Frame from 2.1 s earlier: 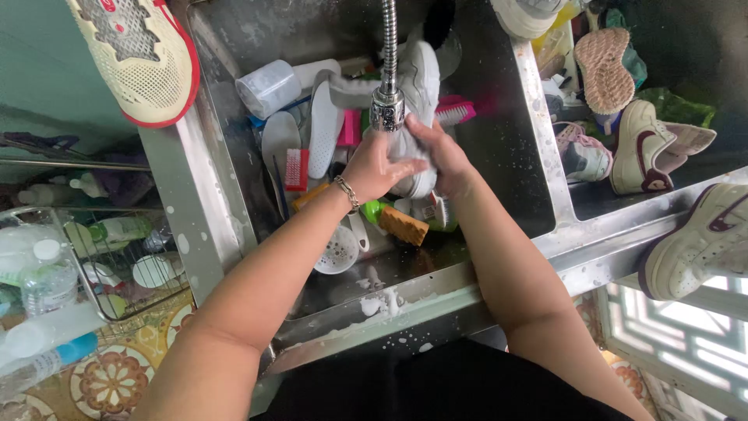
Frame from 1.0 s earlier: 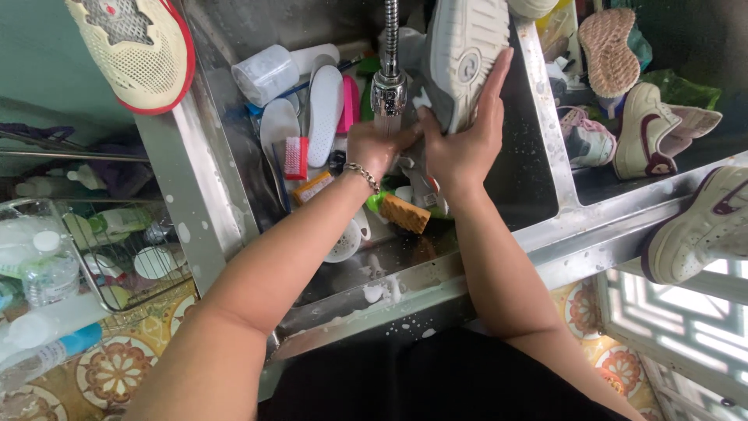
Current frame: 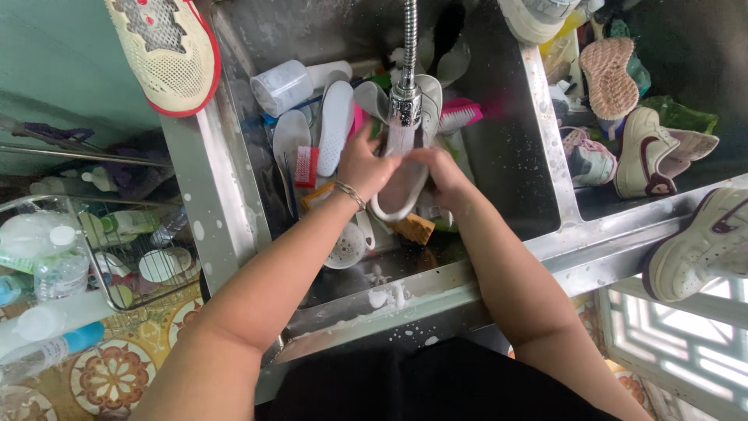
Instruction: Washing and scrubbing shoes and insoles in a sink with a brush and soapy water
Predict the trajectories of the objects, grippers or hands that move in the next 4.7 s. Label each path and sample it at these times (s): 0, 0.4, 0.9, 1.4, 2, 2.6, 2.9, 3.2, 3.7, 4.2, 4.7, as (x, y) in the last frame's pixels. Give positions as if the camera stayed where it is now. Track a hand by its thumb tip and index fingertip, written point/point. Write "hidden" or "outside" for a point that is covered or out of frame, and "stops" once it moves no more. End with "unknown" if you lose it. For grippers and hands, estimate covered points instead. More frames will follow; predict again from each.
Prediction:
gray sneaker with white sole: (409, 152) (399, 200) (400, 205) (403, 199) (405, 199) (402, 194) (401, 197) (402, 196) (401, 197) (402, 147) (397, 154)
left hand: (399, 160)/(384, 129) (403, 138)/(398, 119) (434, 135)/(413, 151) (417, 147)/(405, 129) (427, 123)/(415, 120) (442, 157)/(441, 133) (441, 130)/(419, 147) (434, 122)/(417, 150) (449, 136)/(425, 153) (438, 192)/(429, 184) (416, 175)/(373, 139)
right hand: (406, 155)/(408, 159) (397, 198)/(394, 200) (391, 204)/(386, 196) (402, 197)/(398, 193) (398, 194)/(398, 188) (394, 180)/(397, 180) (401, 194)/(398, 186) (401, 191)/(396, 174) (404, 180)/(402, 166) (413, 165)/(410, 146) (412, 164)/(403, 147)

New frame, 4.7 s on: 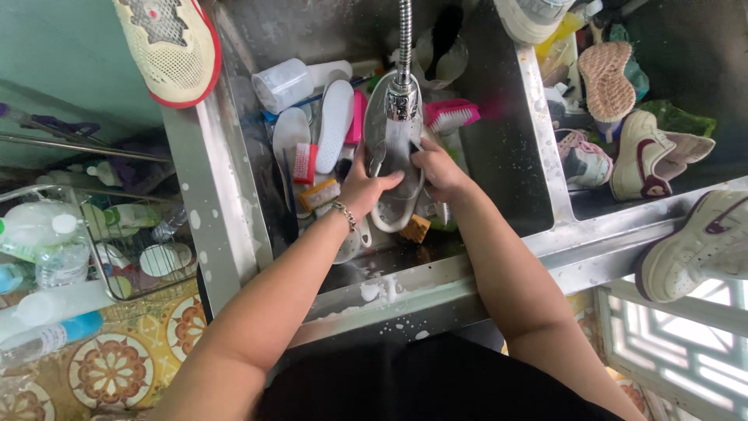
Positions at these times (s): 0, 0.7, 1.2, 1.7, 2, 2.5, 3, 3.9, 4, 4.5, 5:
gray sneaker with white sole: (393, 152) (409, 141) (426, 123) (448, 109) (457, 134) (447, 107) (442, 115) (472, 105) (472, 106) (474, 104) (466, 171)
left hand: (410, 173)/(369, 137) (395, 143)/(394, 140) (398, 139)/(400, 130) (409, 138)/(405, 136) (413, 150)/(410, 142) (385, 132)/(388, 140) (385, 123)/(392, 135) (423, 160)/(398, 145) (404, 163)/(392, 161) (393, 153)/(393, 156) (413, 139)/(405, 170)
right hand: (407, 163)/(400, 146) (396, 150)/(409, 141) (423, 133)/(427, 122) (445, 114)/(461, 99) (446, 120)/(472, 111) (434, 112)/(468, 97) (431, 117)/(451, 110) (463, 107)/(472, 107) (464, 108)/(475, 109) (464, 105)/(473, 108) (490, 148)/(478, 111)

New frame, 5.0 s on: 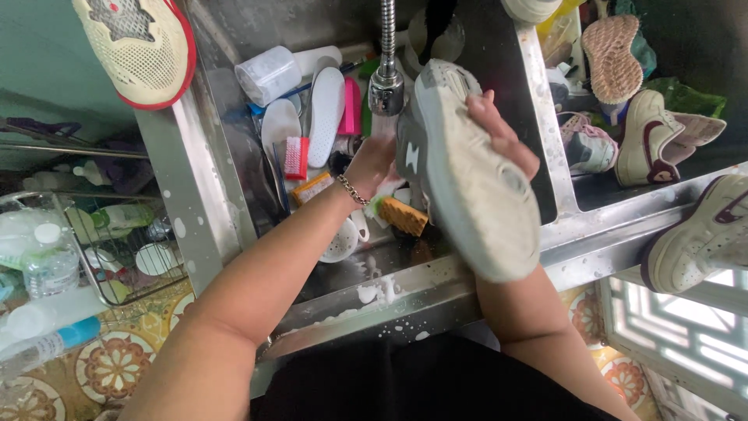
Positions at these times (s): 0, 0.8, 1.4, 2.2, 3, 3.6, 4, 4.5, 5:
gray sneaker with white sole: (467, 170) (399, 139) (375, 124) (368, 100) (396, 126) (449, 86) (485, 110) (461, 126) (466, 137)
grayish-white contoured insole: (279, 140) (279, 140) (279, 140) (279, 140) (279, 140) (279, 140) (279, 140) (280, 138) (263, 155)
left hand: (410, 132)/(402, 165) (401, 133)/(378, 119) (363, 153)/(332, 95) (348, 134)/(323, 70) (365, 145)/(365, 136) (402, 151)/(396, 145) (371, 128)/(377, 118) (311, 144)/(291, 115) (277, 130)/(267, 126)
right hand: (493, 145)/(480, 104) (408, 135)/(409, 139) (392, 140)/(395, 134) (402, 116)/(393, 129) (395, 119)/(409, 121) (425, 108)/(448, 93) (458, 114)/(509, 91) (480, 137)/(481, 124) (458, 116)/(467, 92)

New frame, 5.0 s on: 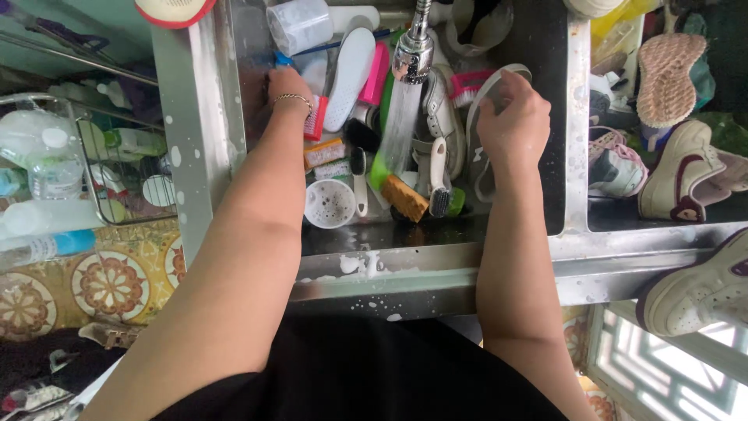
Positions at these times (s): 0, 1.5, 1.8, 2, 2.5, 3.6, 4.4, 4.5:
grayish-white contoured insole: (280, 105) (451, 107) (466, 90) (426, 104) (259, 237) (219, 291) (361, 251) (367, 259)
small red scrub brush: (316, 117) (316, 117) (316, 117) (324, 117) (346, 116) hidden (373, 228) (365, 247)
right hand: (486, 100)/(501, 75) (453, 120)/(457, 114) (454, 108)/(475, 86) (417, 111)/(451, 87) (361, 142)/(342, 119) (329, 225)/(324, 210) (333, 256)/(353, 247) (325, 275)/(349, 266)

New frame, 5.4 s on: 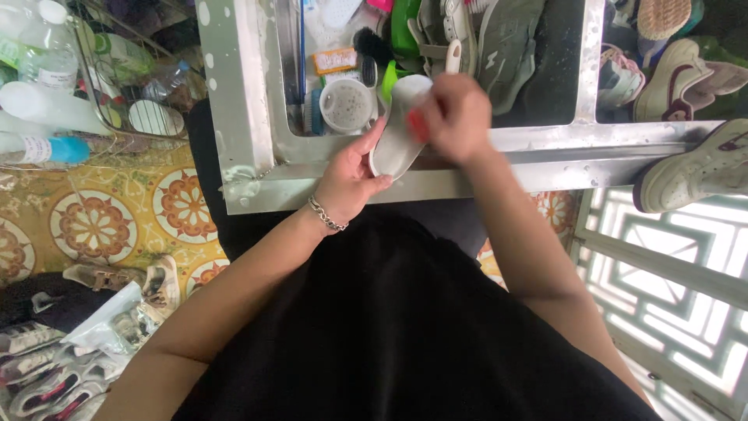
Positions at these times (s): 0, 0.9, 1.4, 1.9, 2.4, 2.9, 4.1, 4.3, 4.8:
grayish-white contoured insole: (401, 129) (408, 132) (404, 134) (419, 130) (410, 132) (402, 146) (400, 138) (407, 131) (405, 132)
small red scrub brush: (418, 124) (381, 153) (416, 123) (387, 173) (366, 171) (413, 128) (409, 130) (397, 150) (366, 184)
left hand: (394, 183)/(382, 120) (389, 189)/(383, 136) (392, 194)/(385, 133) (385, 202)/(387, 149) (388, 196)/(390, 151) (384, 199)/(386, 141) (387, 196)/(381, 139) (390, 195)/(384, 141) (382, 198)/(382, 157)
right hand: (412, 105)/(425, 113) (380, 123)/(393, 130) (414, 109)/(423, 117) (385, 143)/(392, 150) (382, 132)/(390, 142) (410, 110)/(419, 120) (405, 112)/(412, 123) (399, 125)/(404, 136) (376, 144)/(381, 154)

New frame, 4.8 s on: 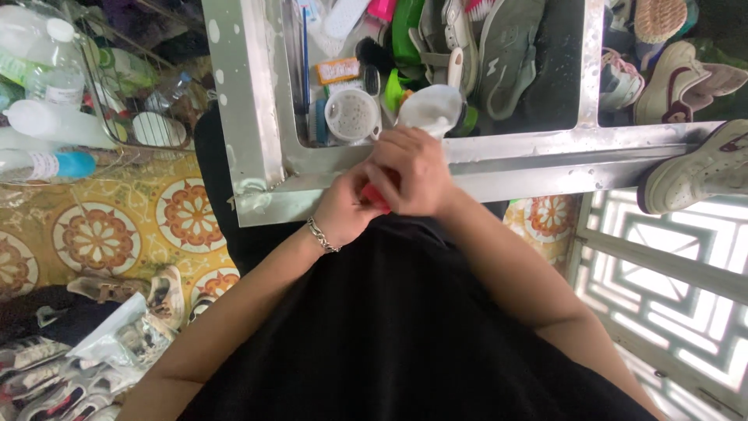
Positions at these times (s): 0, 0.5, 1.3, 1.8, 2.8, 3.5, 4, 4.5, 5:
grayish-white contoured insole: (411, 140) (410, 142) (406, 144) (413, 143) (421, 144) (408, 132) (362, 85) (266, 146) (295, 167)
small red scrub brush: (375, 193) (385, 167) (423, 139) (396, 196) (390, 153) (506, 94) (428, 93) (360, 117) hidden
left hand: (390, 206)/(388, 165) (388, 206)/(384, 157) (392, 205)/(385, 144) (390, 209)/(390, 146) (391, 190)/(392, 168) (376, 194)/(374, 153) (341, 126)/(332, 102) (230, 185)/(205, 179) (271, 218)/(266, 185)
right hand: (384, 154)/(389, 164) (387, 142)/(397, 147) (421, 128)/(425, 136) (390, 168)/(399, 177) (389, 126)/(402, 134) (525, 72)/(502, 83) (388, 134)/(399, 94) (354, 127)/(357, 111) (361, 115)/(366, 93)

